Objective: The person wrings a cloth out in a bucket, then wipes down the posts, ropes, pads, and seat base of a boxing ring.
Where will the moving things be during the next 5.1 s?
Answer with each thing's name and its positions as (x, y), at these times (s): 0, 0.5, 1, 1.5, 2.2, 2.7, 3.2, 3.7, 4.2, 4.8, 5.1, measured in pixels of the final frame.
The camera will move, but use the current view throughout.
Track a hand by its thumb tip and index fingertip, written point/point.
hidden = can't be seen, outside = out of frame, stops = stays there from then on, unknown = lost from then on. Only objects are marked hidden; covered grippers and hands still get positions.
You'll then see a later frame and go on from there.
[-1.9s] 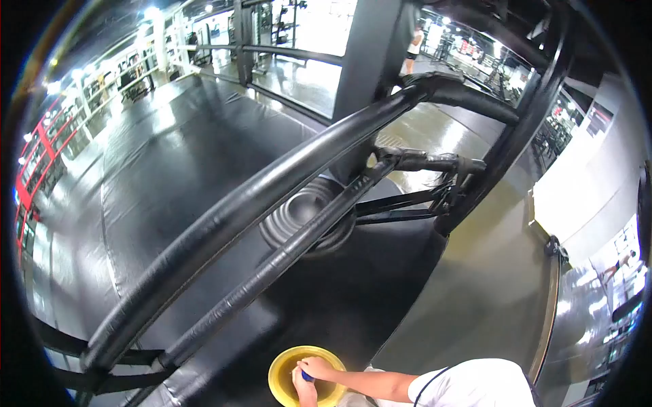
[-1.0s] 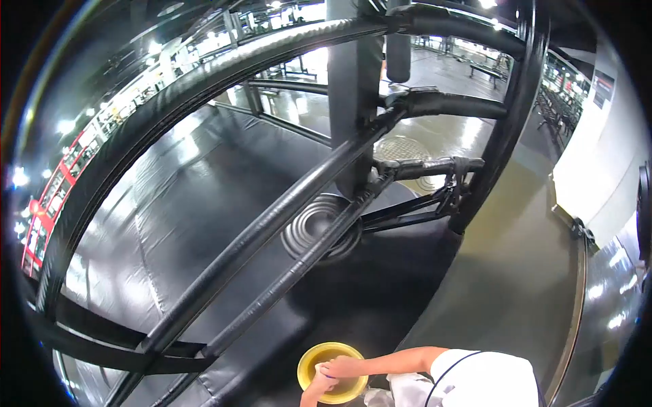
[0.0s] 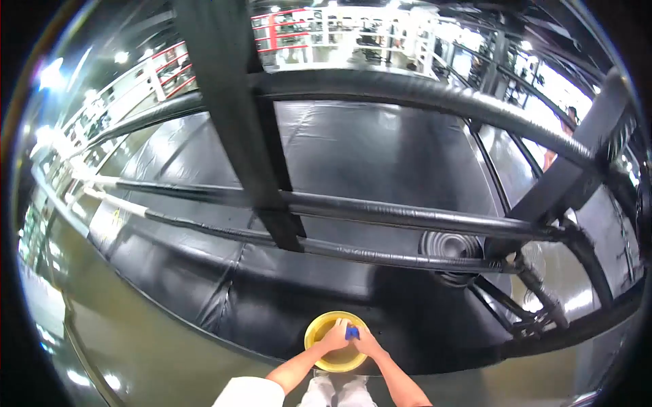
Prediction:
blue cloth: (351, 332) (360, 318) (332, 313) (281, 299) (232, 264) outside outside (279, 124) (286, 162) (297, 218) (298, 224)
left hand: (348, 336)/(349, 321) (342, 316)/(349, 317) (308, 286)/(303, 276) (278, 276)/(290, 264) (221, 317)/(228, 312) (196, 265)/(200, 256) (193, 289)/(196, 284) (189, 304)/(192, 298) (200, 302)/(205, 298) (226, 300)/(231, 296) (229, 297)/(234, 294)
right hand: (353, 336)/(354, 328) (381, 321)/(377, 316) (378, 321)/(346, 309) (323, 293)/(323, 290) (211, 144)/(235, 90) outside (199, 7)/outside (264, 114)/(275, 102) (272, 164)/(282, 148) (285, 218)/(287, 211) (281, 230)/(288, 223)

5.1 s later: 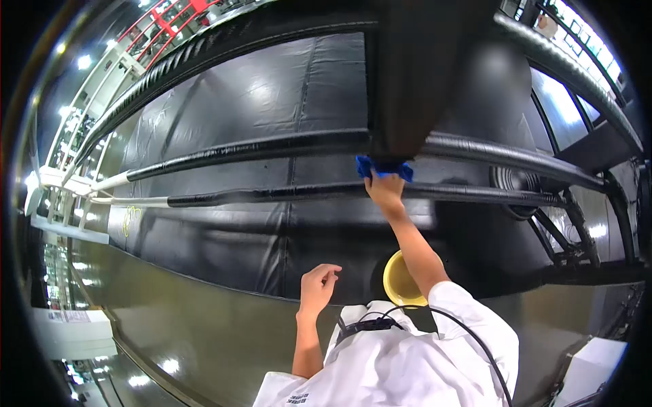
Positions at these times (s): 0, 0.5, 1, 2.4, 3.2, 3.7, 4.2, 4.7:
blue cloth: (384, 168) (380, 191) (419, 182) (546, 204) (522, 219) (532, 210) (476, 230) (470, 242)
left hand: (333, 272)/(338, 267) (333, 262)/(339, 257) (344, 201)/(345, 180) (327, 237)/(327, 228) (337, 228)/(339, 216) (371, 236)/(363, 215) (490, 232)/(485, 207) (475, 247)/(472, 224)
right hand: (366, 178)/(372, 168) (372, 207)/(378, 201) (409, 204)/(413, 201) (550, 207)/(549, 194) (520, 218)/(525, 200) (536, 216)/(540, 209) (489, 243)/(484, 223) (487, 247)/(485, 236)

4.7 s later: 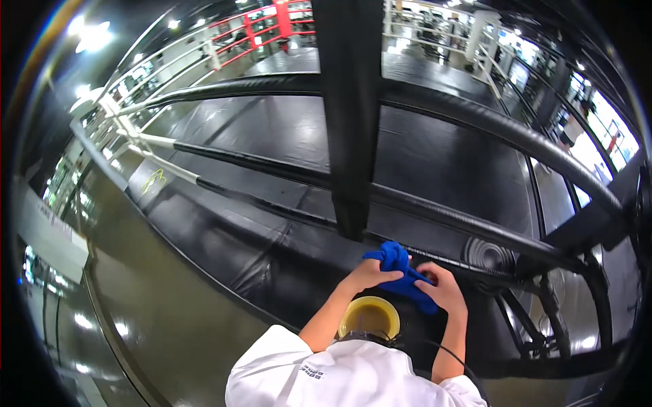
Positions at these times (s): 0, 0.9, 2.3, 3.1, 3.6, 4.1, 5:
blue cloth: (401, 273) (402, 209) (564, 280) (499, 251) (394, 212) (434, 238) (470, 305)
left hand: (402, 275)/(406, 257) (403, 163)/(388, 152) (568, 265)/(570, 260) (484, 247)/(492, 230) (376, 204)/(385, 188) (416, 254)/(438, 243) (450, 316)/(456, 305)
right hand: (417, 283)/(418, 273) (429, 213)/(429, 195) (505, 356)/(508, 351) (452, 404)/(455, 399) outside (467, 350)/(467, 339) (468, 310)/(480, 280)

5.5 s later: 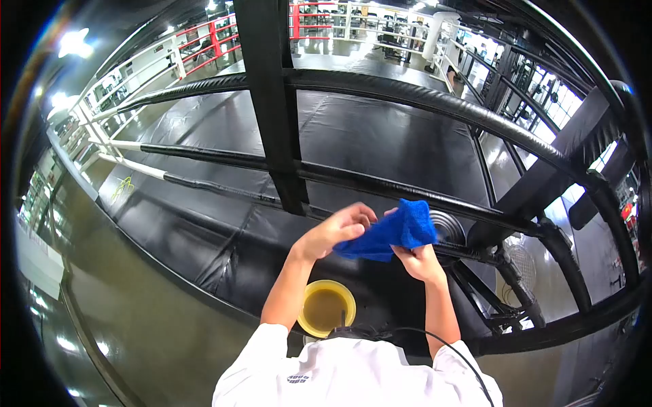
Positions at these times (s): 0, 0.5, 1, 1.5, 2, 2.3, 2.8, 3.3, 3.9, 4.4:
blue cloth: (392, 230) (355, 207) (338, 86) (335, 92) (541, 159) (547, 168) (409, 120) (394, 112) (547, 111) (541, 233)
left hand: (364, 230)/(374, 222) (320, 189)/(327, 178) (297, 51)/(299, 40) (296, 74)/(296, 70) (289, 76)/(290, 75) (304, 70)/(301, 75) (308, 74)/(304, 78) (305, 80)/(301, 82) (304, 76)/(300, 81) (304, 73)/(301, 79)
right hand: (392, 246)/(391, 227) (375, 210)/(405, 153) (355, 50)/(364, 20) (343, 99)/(342, 87) (549, 169)/(554, 147) (556, 169)/(560, 152) (383, 104)/(376, 84) (392, 103)/(405, 96) (545, 111)/(551, 99) (542, 239)/(554, 206)

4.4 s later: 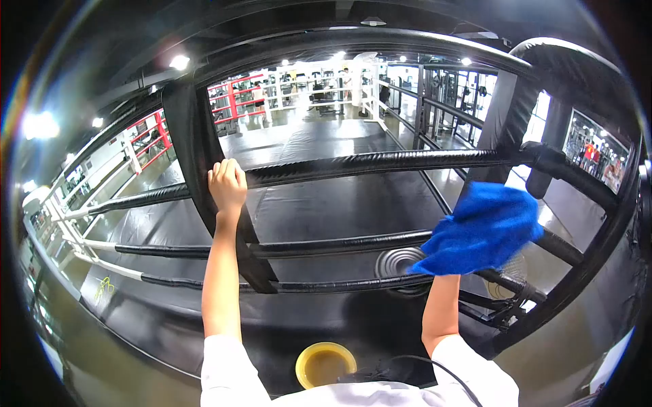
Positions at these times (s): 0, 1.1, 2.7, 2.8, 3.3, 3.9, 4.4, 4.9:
blue cloth: (481, 230) (327, 69) (263, 84) (335, 71) (513, 81) (589, 132) hidden (627, 127)
left hand: (238, 166)/(237, 171) (239, 168)/(237, 170) (244, 167)/(240, 169) (242, 169)/(239, 171) (235, 177)/(230, 179) (233, 172)/(231, 175) (216, 171)/(212, 166) (277, 144)/(268, 132)
right hand: (480, 235)/(488, 199) (335, 55)/(313, 34) (271, 62)/(262, 51) (342, 55)/(324, 33) (516, 75)/(517, 55) (602, 123)/(582, 105) unknown

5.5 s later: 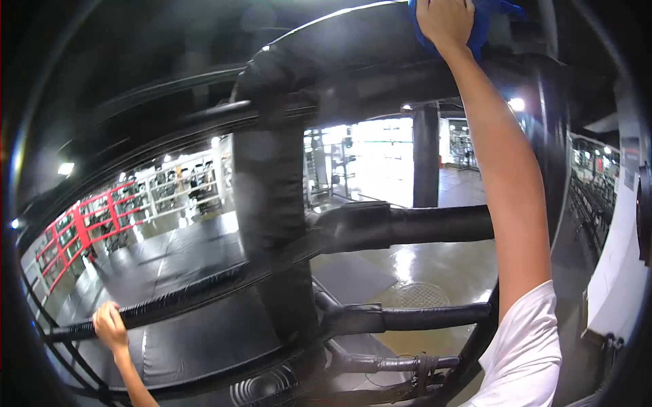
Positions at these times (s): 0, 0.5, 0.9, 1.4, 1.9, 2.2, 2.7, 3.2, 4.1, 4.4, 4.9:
blue cloth: (465, 22) (267, 63) (272, 127) (298, 166) (262, 188) (303, 178) (289, 211) (282, 251) (446, 213) (432, 241) (494, 206)
left hand: (109, 308)/(112, 311) (113, 311)/(116, 312) (114, 306)/(117, 306) (113, 308)/(116, 305) (112, 311)/(113, 305) (113, 309)/(116, 306) (115, 311)/(117, 308) (115, 310)/(117, 305) (112, 314)/(111, 303) (110, 307)/(111, 298) (114, 317)/(114, 309)
right hand: outside (292, 29)/(301, 32) (265, 89)/(263, 63) (266, 159)/(272, 155) (263, 184)/(276, 156) (287, 155)/(293, 159) (259, 236)/(267, 225) (296, 253)/(304, 237) (454, 193)/(459, 194) (420, 203)/(429, 201) (514, 199)/(514, 185)

